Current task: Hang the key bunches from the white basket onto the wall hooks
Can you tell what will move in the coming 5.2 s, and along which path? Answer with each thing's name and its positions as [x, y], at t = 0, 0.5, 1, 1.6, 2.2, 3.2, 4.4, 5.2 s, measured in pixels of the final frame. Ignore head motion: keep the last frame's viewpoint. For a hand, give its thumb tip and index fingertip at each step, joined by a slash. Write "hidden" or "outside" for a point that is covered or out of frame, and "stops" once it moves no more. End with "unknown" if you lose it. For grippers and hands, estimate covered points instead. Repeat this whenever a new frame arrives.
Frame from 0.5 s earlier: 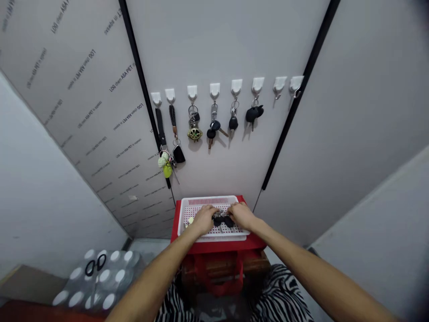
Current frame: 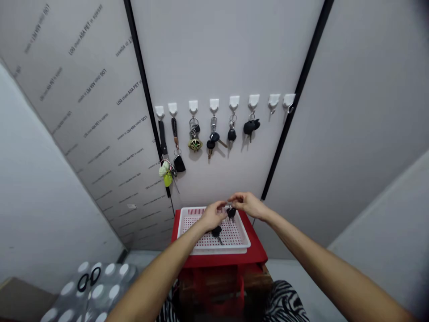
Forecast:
black-headed key bunch: [231, 213] [254, 156] [270, 124] [266, 130] stops
black-headed key bunch: [217, 232] [217, 232] [217, 232] [217, 232] [207, 227] [255, 174] [287, 121] [287, 121]
left hand: [225, 215]/[227, 204] [256, 159]/[255, 152] [275, 130]/[276, 116] [219, 202]/[223, 194] [203, 232]/[206, 226] [247, 181]/[251, 171] [223, 187]/[223, 177] [213, 131]/[193, 96]
right hand: [233, 206]/[229, 204] [262, 146]/[260, 144] [280, 110]/[279, 107] [256, 174]/[251, 169] [212, 230]/[212, 229] [258, 167]/[256, 169] [262, 173]/[259, 170] [214, 129]/[229, 93]

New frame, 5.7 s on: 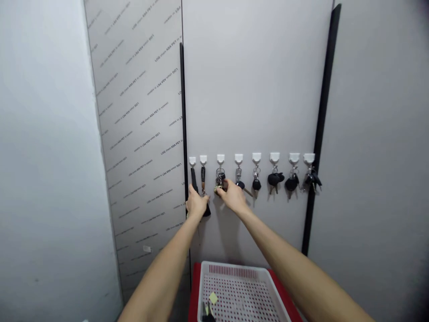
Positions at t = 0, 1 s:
key bunch with green charms and black strap: [194, 190] [199, 202]
key bunch with round gold ornament: [220, 184] [225, 176]
left hand: [206, 195]/[191, 184] [209, 177]/[209, 180]
right hand: [218, 188]/[222, 181] [225, 160]/[224, 166]

